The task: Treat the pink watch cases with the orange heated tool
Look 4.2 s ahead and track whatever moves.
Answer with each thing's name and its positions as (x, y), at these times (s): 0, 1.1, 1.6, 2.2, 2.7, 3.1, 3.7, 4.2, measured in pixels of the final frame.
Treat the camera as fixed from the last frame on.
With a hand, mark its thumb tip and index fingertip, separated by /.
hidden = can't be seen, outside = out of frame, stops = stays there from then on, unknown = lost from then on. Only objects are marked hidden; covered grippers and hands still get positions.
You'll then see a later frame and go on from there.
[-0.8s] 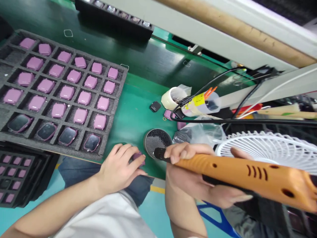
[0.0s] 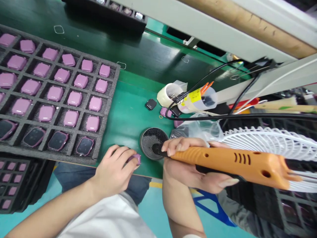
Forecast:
orange electric tool: (225, 163) (228, 192) (214, 185) (215, 184) (231, 165) (228, 165) (240, 191) (225, 188)
pink watch case: (135, 159) (132, 160) (129, 159) (128, 160) (133, 158) stops
left hand: (136, 164)/(138, 160) (134, 164)/(142, 162) (134, 164)/(142, 161) (137, 164)/(141, 161) (140, 169)/(139, 158) (135, 166)/(139, 161) (140, 167)/(142, 162) (140, 167)/(142, 162)
right hand: (239, 181)/(212, 144) (273, 232)/(207, 163) (266, 230)/(194, 160) (257, 227)/(199, 163) (244, 183)/(216, 145) (241, 182)/(212, 144) outside/(224, 166) (258, 222)/(202, 163)

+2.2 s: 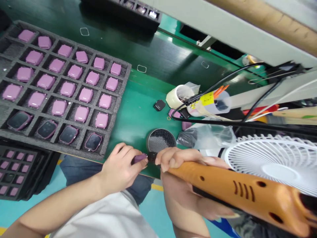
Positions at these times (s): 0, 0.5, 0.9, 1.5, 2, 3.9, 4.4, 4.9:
orange electric tool: (233, 190) (249, 173) (245, 173) (261, 201) (243, 195) hidden hidden (249, 168)
pink watch case: (140, 159) (139, 156) (140, 158) (140, 159) (140, 159) outside hidden hidden
pink watch case: (12, 92) (12, 92) (12, 92) (12, 92) (12, 92) (12, 92) (9, 91) (94, 138)
left hand: (142, 164)/(147, 161) (146, 169)/(144, 158) (141, 166)/(145, 161) (145, 168)/(148, 162) (146, 168)/(148, 162) outside/(1, 104) (21, 92)/(12, 80) (107, 151)/(115, 144)
right hand: outside/(216, 168) (263, 193)/(232, 151) (259, 192)/(227, 150) outside/(243, 173) (281, 234)/(218, 168) unknown

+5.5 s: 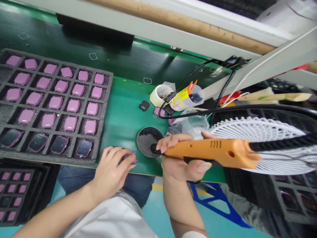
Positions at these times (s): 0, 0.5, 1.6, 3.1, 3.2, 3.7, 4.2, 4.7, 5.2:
orange electric tool: (207, 150) (205, 167) (189, 167) (211, 168) (208, 167) (196, 166) (187, 164) (211, 147) (210, 146)
left hand: (132, 162)/(136, 157) (137, 163)/(139, 160) (137, 162)/(139, 160) (139, 167)/(141, 161) (139, 167)/(141, 161) (138, 166)/(140, 161) (139, 166)/(141, 161) (135, 166)/(138, 161) (135, 164)/(137, 160)
right hand: (213, 166)/(205, 135) (214, 191)/(195, 146) (200, 195)/(175, 147) (222, 192)/(194, 148) (217, 188)/(190, 147) (214, 189)/(178, 147) (210, 193)/(169, 147) (219, 162)/(196, 134) (216, 160)/(194, 134)

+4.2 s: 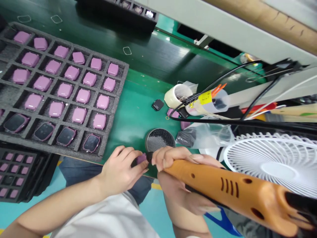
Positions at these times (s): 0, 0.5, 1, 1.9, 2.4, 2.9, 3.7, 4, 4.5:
orange electric tool: (220, 186) (247, 167) (244, 164) (247, 197) (236, 191) (230, 187) (232, 183) (247, 167) (231, 161)
right hand: (253, 228)/(197, 160) (257, 186)/(226, 147) (253, 183)/(222, 147) outside/(220, 167) (279, 230)/(210, 163) (282, 235)/(203, 161) (258, 218)/(206, 160) (252, 185)/(225, 147) (236, 180)/(210, 144)

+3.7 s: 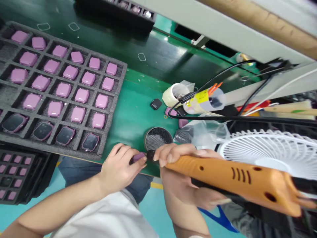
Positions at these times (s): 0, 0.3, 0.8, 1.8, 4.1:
orange electric tool: (228, 177) (243, 163) (227, 156) (229, 181) (243, 162)
pink watch case: (139, 157) (139, 157) (141, 154) (139, 154) (0, 94)
pink watch case: (32, 101) (32, 101) (32, 101) (32, 101) (94, 136)
left hand: (143, 163)/(146, 159) (139, 164)/(145, 158) (140, 164)/(143, 159) (144, 165)/(146, 159) (97, 141)/(98, 132)
right hand: (253, 210)/(204, 156) (248, 179)/(222, 144) (232, 175)/(207, 140) (256, 210)/(201, 156) (235, 167)/(258, 147)

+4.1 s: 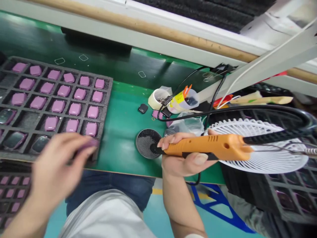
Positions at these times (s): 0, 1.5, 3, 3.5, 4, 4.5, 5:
orange electric tool: (204, 146) (197, 162) hidden (202, 146) (214, 166) (195, 164) (198, 164)
pink watch case: (88, 143) (129, 158) stops
left hand: (90, 147)/(90, 139) (134, 165)/(138, 163) (136, 165)/(138, 159) (137, 170)/(136, 160) (137, 168)/(139, 162) stops
right hand: (199, 151)/(212, 133) (206, 189)/(177, 146) unknown

